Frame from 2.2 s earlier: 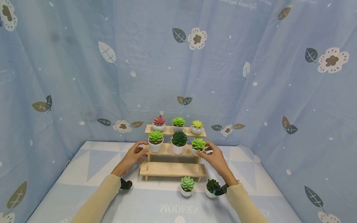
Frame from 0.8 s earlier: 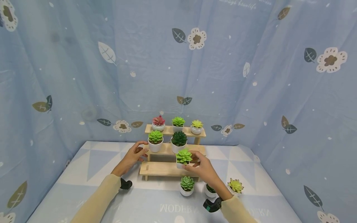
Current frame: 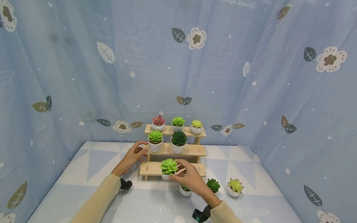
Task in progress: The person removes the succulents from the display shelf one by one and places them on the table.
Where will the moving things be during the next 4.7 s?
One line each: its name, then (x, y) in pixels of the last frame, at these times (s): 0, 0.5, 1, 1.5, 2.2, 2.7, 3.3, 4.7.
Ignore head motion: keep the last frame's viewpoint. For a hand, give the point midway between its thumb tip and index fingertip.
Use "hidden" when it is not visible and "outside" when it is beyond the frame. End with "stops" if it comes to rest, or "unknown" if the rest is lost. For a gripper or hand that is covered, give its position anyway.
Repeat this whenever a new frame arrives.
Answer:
light green succulent in square white pot: (169, 168) (162, 174) (157, 180) (156, 183) (158, 184) (161, 184) (163, 185) (163, 185)
right hand: (169, 169) (161, 175) (157, 180) (155, 184) (157, 185) (158, 185) (162, 185) (175, 153)

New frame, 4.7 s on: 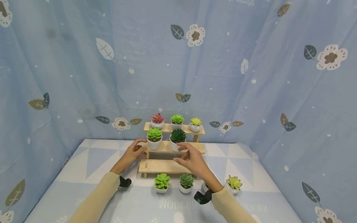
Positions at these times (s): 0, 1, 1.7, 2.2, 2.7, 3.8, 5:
large dark green succulent in round white pot: (177, 139) (177, 139) (178, 140) (178, 140) (178, 140) (170, 146) (151, 166)
right hand: (174, 151) (181, 137) (179, 137) (177, 137) (177, 138) (170, 144) (150, 165)

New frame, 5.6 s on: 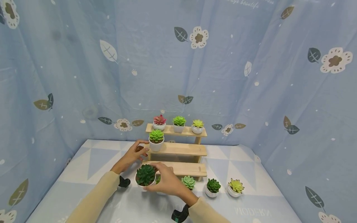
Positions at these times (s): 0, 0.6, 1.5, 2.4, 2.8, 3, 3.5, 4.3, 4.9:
large dark green succulent in round white pot: (146, 177) (142, 181) stops
right hand: (143, 176) (139, 181) (139, 184) (140, 184) (145, 176) (151, 165) (159, 151) (157, 141) (154, 139)

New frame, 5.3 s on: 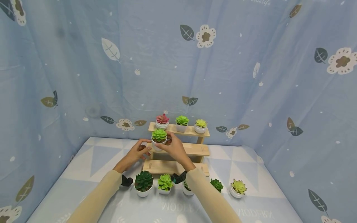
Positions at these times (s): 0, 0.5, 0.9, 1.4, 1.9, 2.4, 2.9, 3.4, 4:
bright green succulent in round white pot: (160, 138) (160, 139) (161, 139) (164, 143) (166, 151) (164, 162) (165, 171) (162, 181) (159, 192)
right hand: (158, 138) (158, 138) (159, 139) (162, 142) (164, 150) (163, 160) (163, 170) (161, 180) (158, 192)

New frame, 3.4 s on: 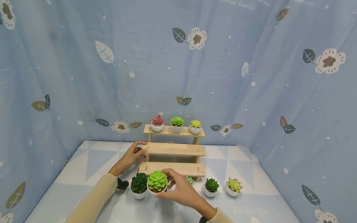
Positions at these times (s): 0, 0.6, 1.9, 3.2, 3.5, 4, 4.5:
bright green succulent in round white pot: (157, 183) (154, 194) (152, 206) stops
right hand: (156, 181) (153, 193) (150, 204) (161, 184) (171, 164) (186, 147) (198, 137)

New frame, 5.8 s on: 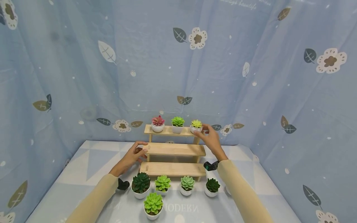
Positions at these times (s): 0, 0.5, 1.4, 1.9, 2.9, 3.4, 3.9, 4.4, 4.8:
small yellow-green succulent in white pot: (196, 126) (196, 127) (196, 127) (197, 130) (196, 144) (195, 151) (192, 159) (189, 167) (187, 174)
right hand: (197, 128) (196, 126) (195, 126) (195, 129) (194, 143) (192, 151) (190, 158) (186, 166) (184, 173)

